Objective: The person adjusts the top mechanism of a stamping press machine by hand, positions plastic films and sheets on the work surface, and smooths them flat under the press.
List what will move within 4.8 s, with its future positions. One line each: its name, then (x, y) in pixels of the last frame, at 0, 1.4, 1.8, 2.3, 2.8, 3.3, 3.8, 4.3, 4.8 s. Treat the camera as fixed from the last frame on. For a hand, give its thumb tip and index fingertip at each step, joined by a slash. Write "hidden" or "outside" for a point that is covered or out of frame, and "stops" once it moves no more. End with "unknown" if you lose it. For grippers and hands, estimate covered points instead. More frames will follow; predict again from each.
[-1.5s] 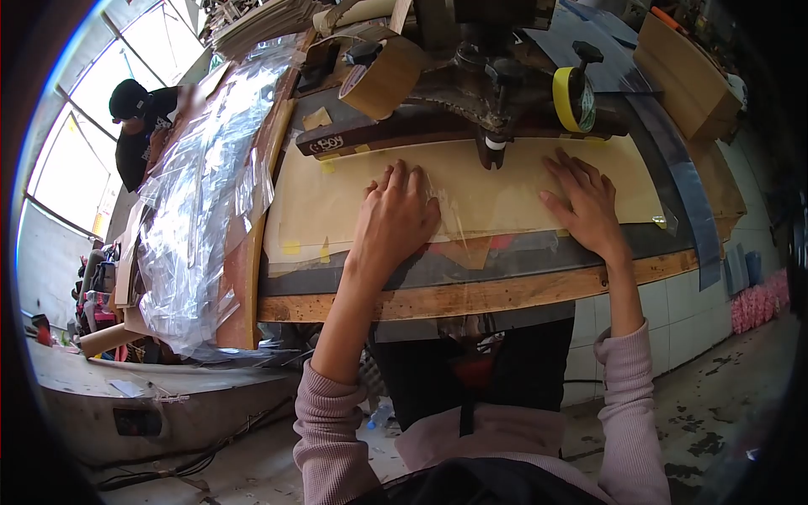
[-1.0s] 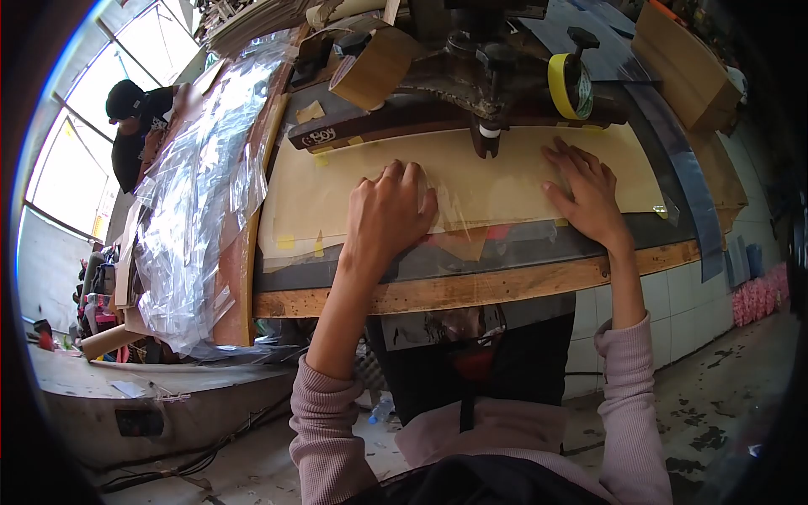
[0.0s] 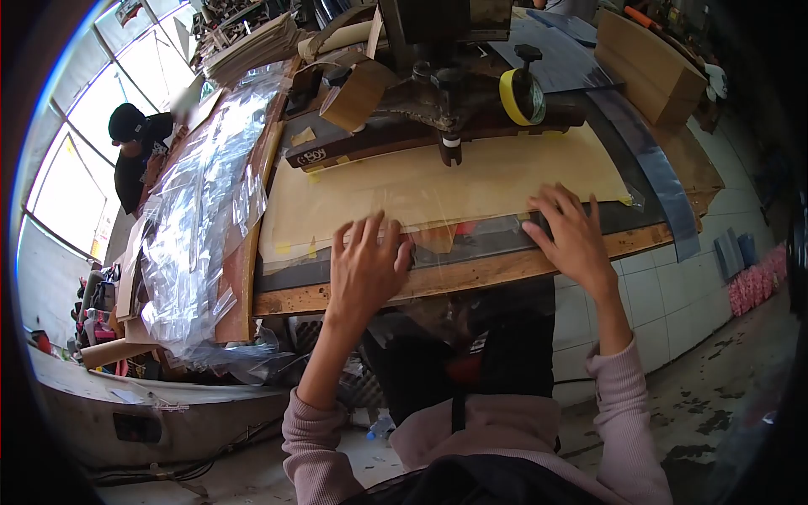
clear plastic sheet: (462, 268) (449, 239) (451, 234) (453, 227) (444, 234) (442, 234) (448, 230) stops
left hand: (403, 246)/(394, 226) (389, 196)/(376, 165) (392, 196)/(378, 176) (384, 189)/(374, 161) (386, 188)/(372, 160) (391, 192)/(369, 161) (398, 187)/(374, 164) stops
right hand: (530, 226)/(535, 192) (519, 165)/(510, 145) stops

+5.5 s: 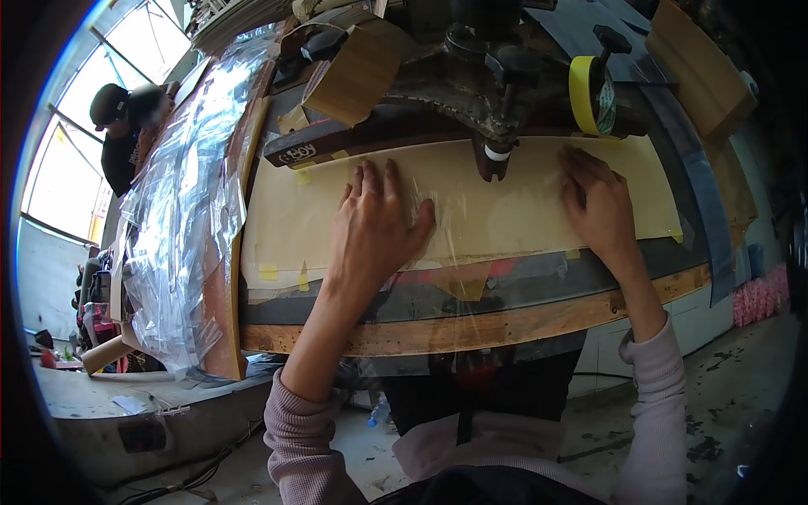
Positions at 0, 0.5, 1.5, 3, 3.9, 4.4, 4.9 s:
clear plastic sheet: (475, 258) (475, 258) (435, 263) (423, 232) (410, 230) (373, 224) (474, 263)
left hand: (423, 201)/(382, 163) (421, 201)/(385, 162) (307, 299)/(281, 251) unknown
right hand: (571, 179)/(566, 155) (570, 179)/(566, 155) (552, 225)/(553, 214) (391, 275)/(376, 257) (384, 266)/(378, 243) (376, 263)/(368, 253) (601, 324)/(597, 314)

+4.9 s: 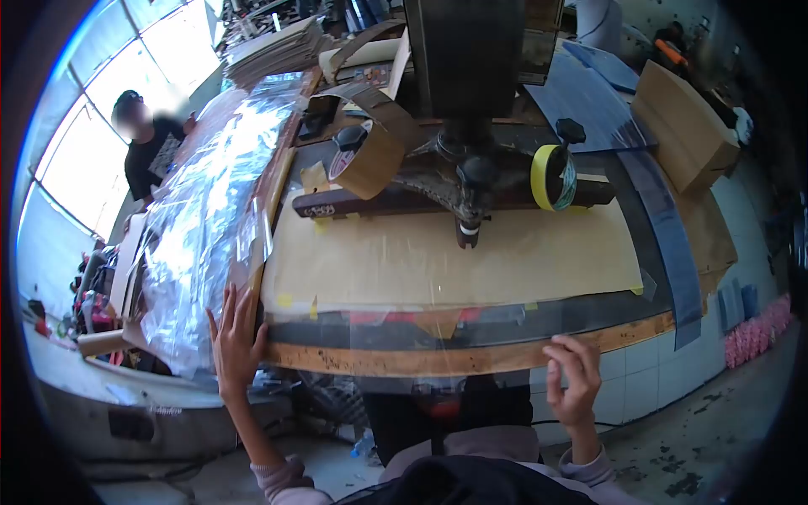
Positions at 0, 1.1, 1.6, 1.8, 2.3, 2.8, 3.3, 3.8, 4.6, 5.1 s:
left hand: (261, 329)/(247, 292) (320, 318)/(303, 289) (326, 363)/(327, 335) (422, 400)/(426, 380) (438, 368)/(445, 355) stops
right hand: (549, 361)/(546, 353) (560, 371)/(559, 344) (558, 368)/(560, 340) (550, 387)/(548, 359) (499, 372)/(499, 352) stops

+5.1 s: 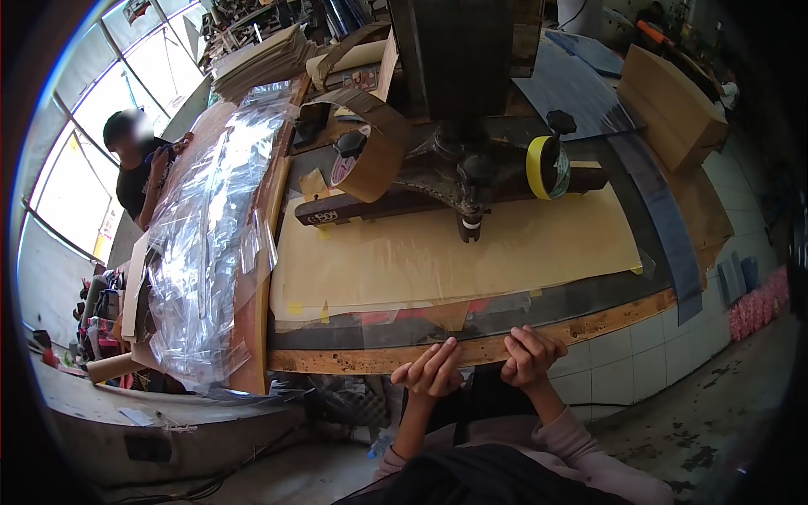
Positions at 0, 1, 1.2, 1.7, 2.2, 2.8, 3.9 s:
clear plastic sheet: (452, 294) (452, 295) (454, 296) (449, 311) (449, 324) (449, 323) (453, 318)
left hand: (455, 363)/(456, 349) (451, 362)/(456, 344) (453, 365)/(456, 347) (387, 374)/(382, 359) (371, 361)/(374, 357) (370, 363)/(365, 353) (373, 347)/(367, 329)
right hand: (509, 357)/(509, 343) (509, 356)/(509, 338) (499, 365)/(509, 341) (504, 365)/(504, 348) (524, 354)/(515, 345) (516, 356)/(511, 346) (559, 310)/(550, 296)

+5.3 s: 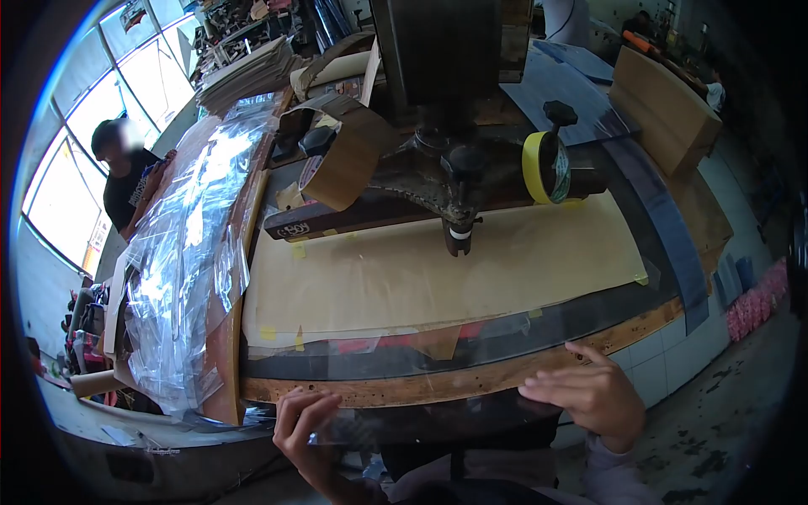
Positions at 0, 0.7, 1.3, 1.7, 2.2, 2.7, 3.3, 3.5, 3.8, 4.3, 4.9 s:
clear plastic sheet: (442, 379) (448, 338) (451, 341) (442, 346) (466, 358) (507, 368) (502, 373) (500, 371) (492, 379) (475, 380) (486, 364)
left hand: (346, 410)/(335, 398) (381, 334)/(372, 289) (385, 357)/(383, 320) (380, 343)/(369, 324) (389, 323)/(379, 286) (394, 350)/(404, 269) (381, 356)/(368, 266) (384, 354)/(348, 268) (365, 366)/(305, 283) (358, 374)/(282, 290) (395, 335)/(307, 264)
right hand: (549, 398)/(529, 392) (517, 331)/(519, 284) (527, 339)/(529, 305) (499, 322)/(502, 299) (543, 290)/(551, 294) (641, 279)/(641, 277) (642, 281)/(640, 282) (641, 283)/(637, 281) (634, 292)/(631, 289) (615, 291)/(616, 289) (595, 329)/(602, 304)

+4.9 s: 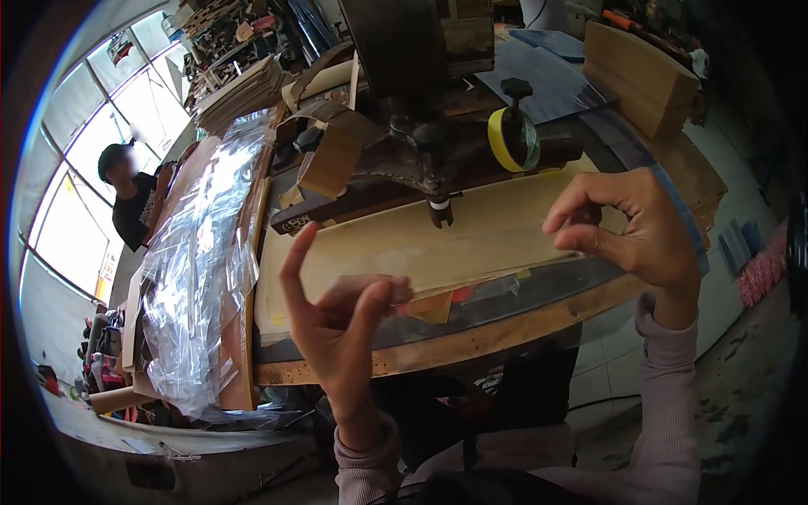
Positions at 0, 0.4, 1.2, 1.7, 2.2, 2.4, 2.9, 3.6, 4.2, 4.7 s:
clear plastic sheet: (454, 293) (459, 288) (444, 287) (441, 288) (466, 290) (474, 295) (470, 331) (439, 308) (429, 297) (465, 295)
left hand: (375, 278)/(302, 228) (300, 266)/(241, 234) (288, 277)/(243, 233) (308, 295)/(255, 237) (344, 309)/(360, 302) (340, 303)/(348, 269) (381, 314)/(373, 279) (384, 273)/(369, 241) (382, 275)/(367, 244) (419, 275)/(406, 234)
right hand: (552, 251)/(560, 232) (589, 227)/(598, 204) (606, 177)/(600, 183) (608, 169)/(605, 175) (638, 192)/(635, 195) (633, 194)/(627, 193) (558, 224)/(555, 207) (499, 258)/(494, 218) (494, 254)/(491, 216) (533, 236)/(533, 202)

